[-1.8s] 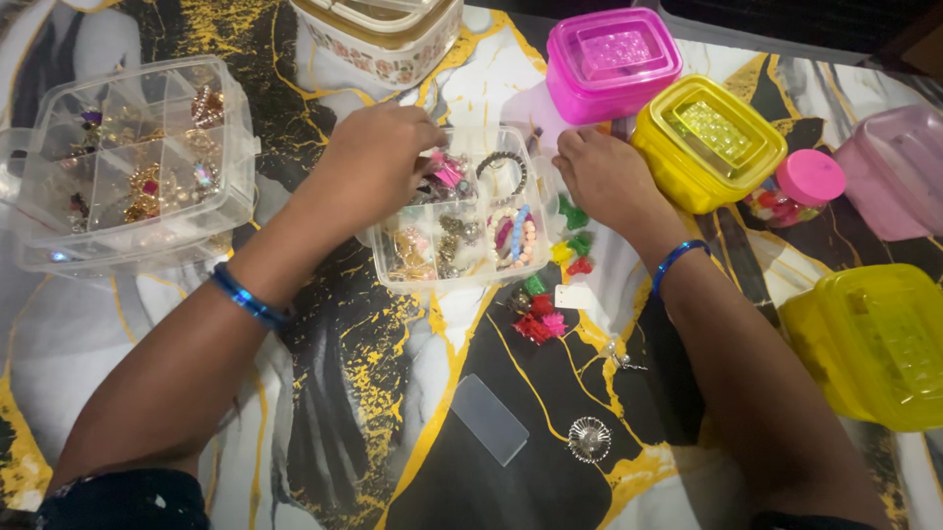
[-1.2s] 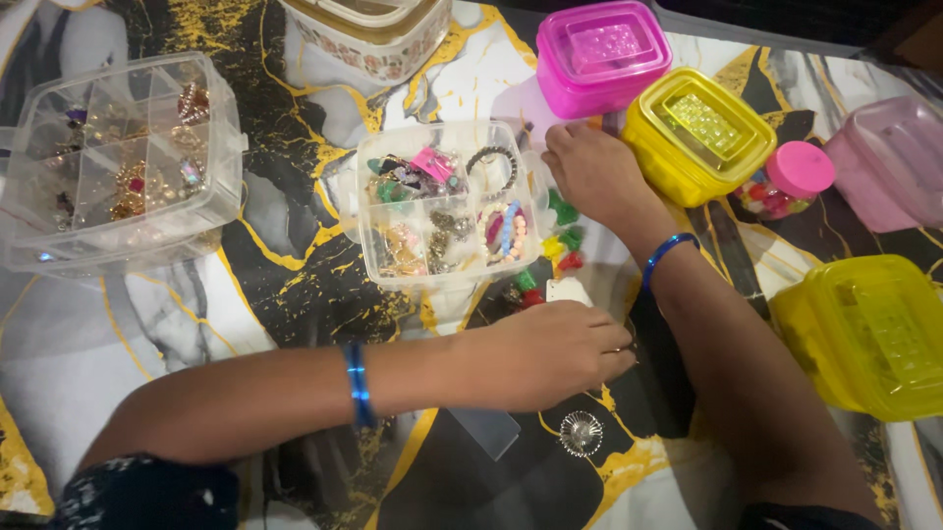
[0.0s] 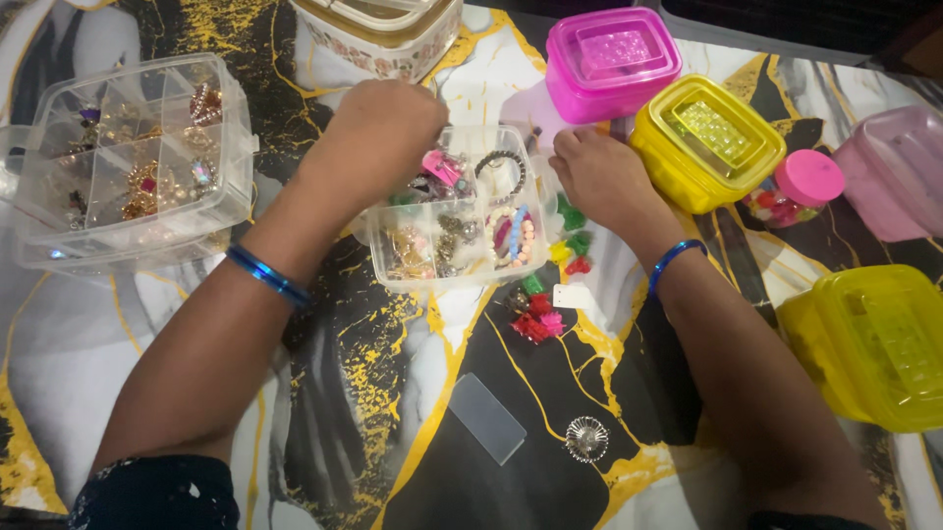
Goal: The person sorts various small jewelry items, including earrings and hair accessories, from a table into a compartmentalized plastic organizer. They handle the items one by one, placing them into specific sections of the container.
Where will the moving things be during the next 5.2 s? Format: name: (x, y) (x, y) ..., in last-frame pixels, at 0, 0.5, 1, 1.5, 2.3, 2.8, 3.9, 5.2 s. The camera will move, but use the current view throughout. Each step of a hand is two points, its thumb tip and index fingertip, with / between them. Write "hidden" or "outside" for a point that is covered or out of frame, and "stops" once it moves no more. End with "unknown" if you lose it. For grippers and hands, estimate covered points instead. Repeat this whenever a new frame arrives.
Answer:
bunch of red, pink and green hair clips: (535, 312) (535, 312) hidden hidden hidden hidden (510, 175) (482, 167)
left hand: (413, 134)/(422, 133) (532, 300)/(538, 287) (571, 361)/(543, 300) (581, 358)/(554, 281) (563, 334)/(568, 319) (579, 295)/(580, 266) (517, 157)/(511, 149) (581, 266)/(559, 196)

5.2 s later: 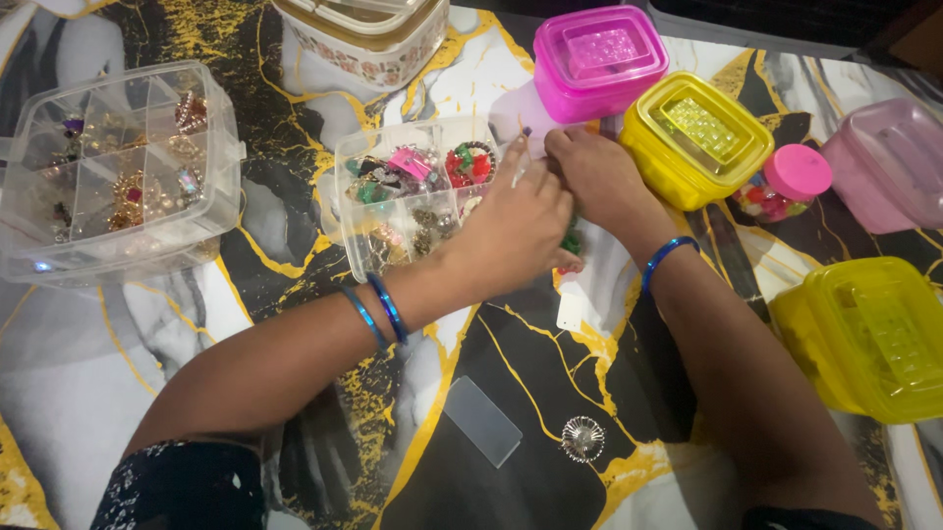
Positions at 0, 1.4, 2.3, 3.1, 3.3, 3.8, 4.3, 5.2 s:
yellow and green hair clips: (570, 243) (570, 243) (570, 243) (570, 243) (570, 243) (570, 243) (539, 207) (485, 144)
left hand: (575, 266)/(550, 196) (562, 261)/(574, 248) (463, 151)/(467, 146) (573, 309)/(586, 306) (531, 205)/(550, 197) (539, 225)/(552, 210) (531, 269)/(531, 278) (483, 176)/(505, 131)
right hand: (555, 168)/(556, 157) (547, 160)/(558, 156) (547, 161)/(556, 158) (545, 162)/(554, 156) (551, 180)/(555, 157) (547, 187)/(554, 158) (547, 160)/(556, 157) (546, 164)/(555, 158)

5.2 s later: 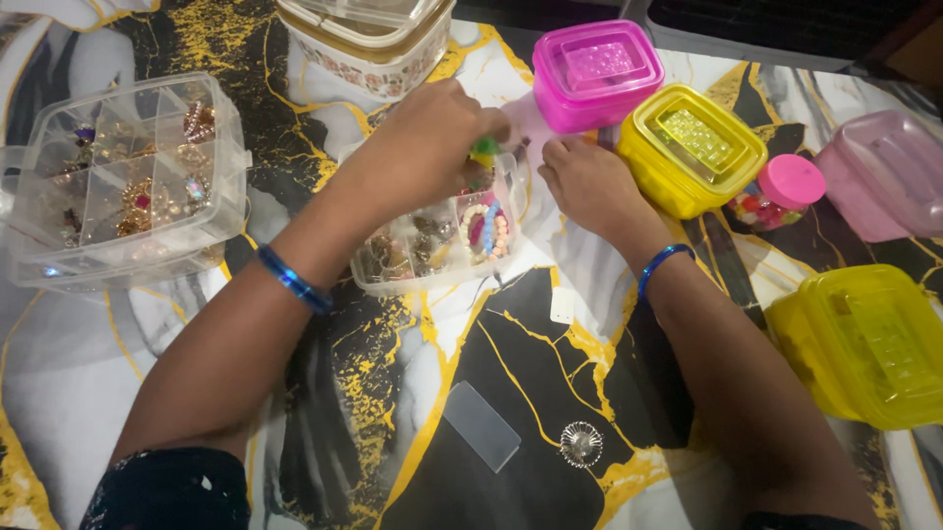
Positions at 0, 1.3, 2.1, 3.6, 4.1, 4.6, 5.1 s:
yellow and green hair clips: (483, 152) (478, 172) stops
left hand: (481, 183)/(502, 139) (557, 320)/(553, 289) (553, 317)/(557, 288) (461, 207)/(463, 210) (568, 432)/(581, 384) (582, 457)/(602, 414) (571, 462)/(590, 419)

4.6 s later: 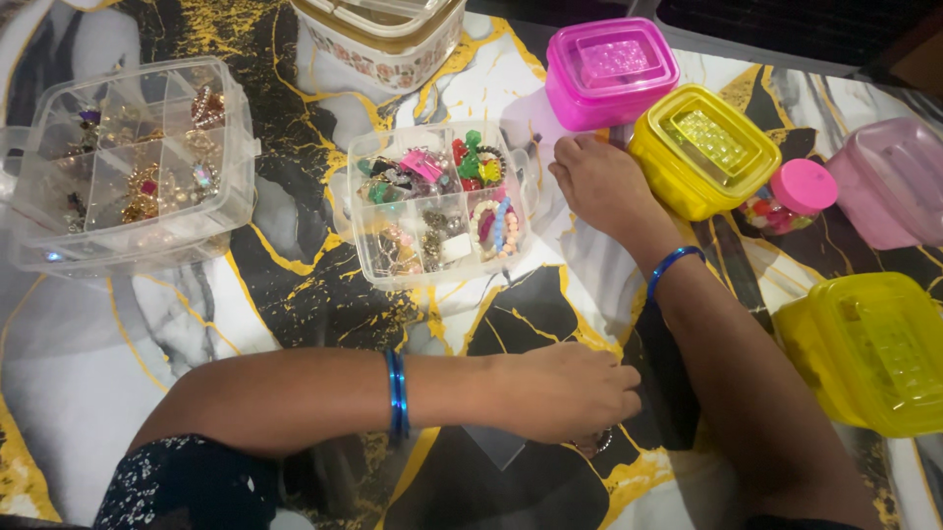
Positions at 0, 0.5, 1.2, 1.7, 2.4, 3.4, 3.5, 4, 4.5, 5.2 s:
small clear compartment organizer tray: (435, 205) (435, 205) (435, 205) (435, 205) (436, 208) (517, 279) (530, 288) (538, 294) stops
round silver brooch: (592, 440) (587, 445) (630, 292) (515, 192) hidden hidden hidden hidden hidden hidden
left hand: (589, 458)/(610, 415) (579, 463)/(597, 420) (630, 304)/(634, 284) (518, 197)/(514, 181) (477, 169)/(462, 125) (503, 198)/(511, 197) (507, 203)/(520, 177) (562, 269)/(563, 264) (483, 438)/(541, 397) (480, 410)/(487, 397)

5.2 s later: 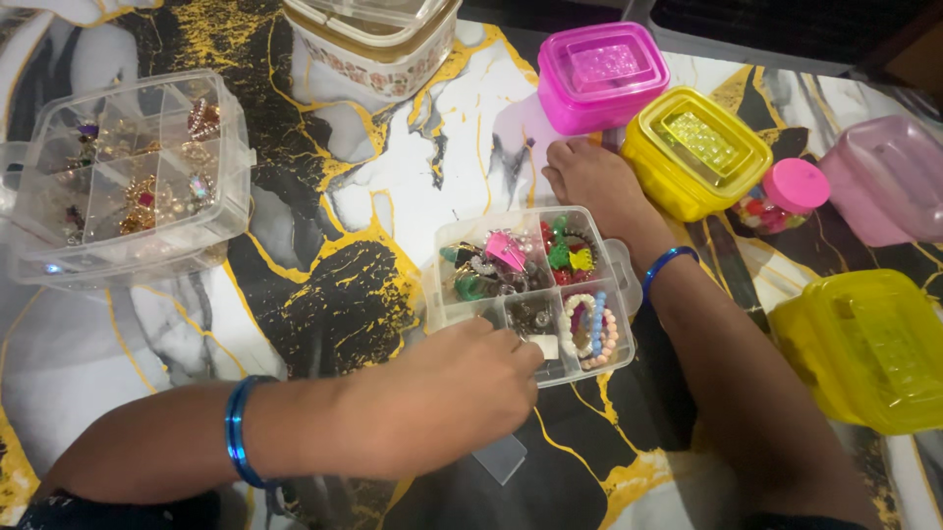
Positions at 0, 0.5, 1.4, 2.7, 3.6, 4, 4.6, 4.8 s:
clear plastic divider: (497, 455) (500, 469) hidden (618, 259) (531, 183) (560, 228) (555, 229) (555, 235)
left hand: (475, 416)/(482, 402) (470, 451)/(465, 451) (475, 468)/(492, 437) (556, 282)/(577, 245) (520, 222)/(527, 201) (543, 261)/(548, 244) (536, 256)/(549, 209) (540, 257)/(554, 218)
right hand: (548, 172)/(557, 166) (548, 171)/(558, 166) (547, 171)/(558, 165) (550, 175)/(561, 170) (560, 187)/(558, 165) (551, 172)/(560, 168) stops

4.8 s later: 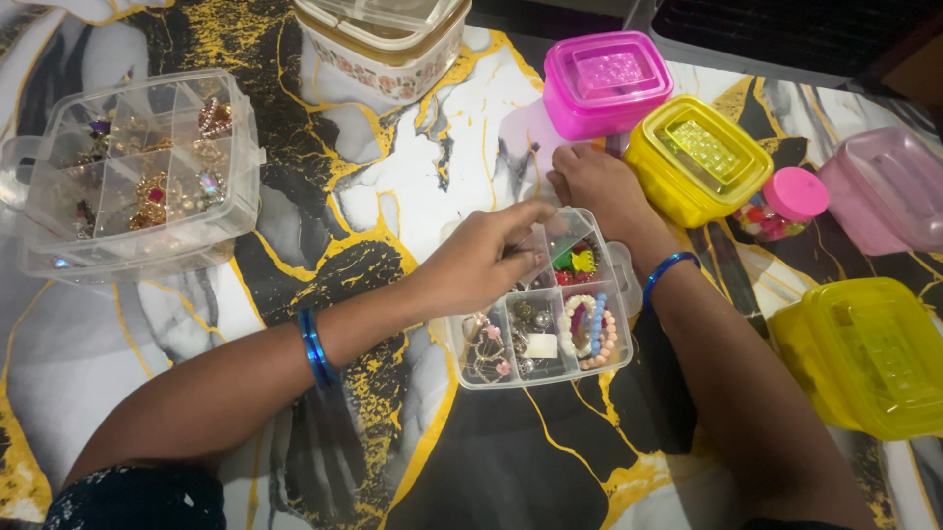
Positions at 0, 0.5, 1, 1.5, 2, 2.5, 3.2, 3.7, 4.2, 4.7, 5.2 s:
clear plastic divider: (560, 236) (554, 243) (549, 244) (546, 233) (553, 241) (557, 246) (556, 248) (558, 250) (543, 197) (519, 175) (519, 169)
left hand: (543, 259)/(558, 221) (546, 258)/(554, 242) (547, 237)/(538, 248) (537, 235)/(547, 230) (546, 239)/(546, 246) (551, 235)/(529, 261) (551, 242)/(541, 260) (552, 248)/(531, 268) (530, 204)/(523, 217) (508, 166)/(505, 189) (503, 155)/(503, 182)
right hand: (555, 177)/(564, 173) (555, 176)/(564, 171) (555, 173)/(566, 171) (554, 175)/(566, 173) (555, 173)/(565, 172) (554, 174)/(564, 171) (553, 176)/(565, 172) (551, 175)/(562, 171) (560, 162)/(571, 163) (530, 186)/(521, 166) (542, 170)/(518, 170)

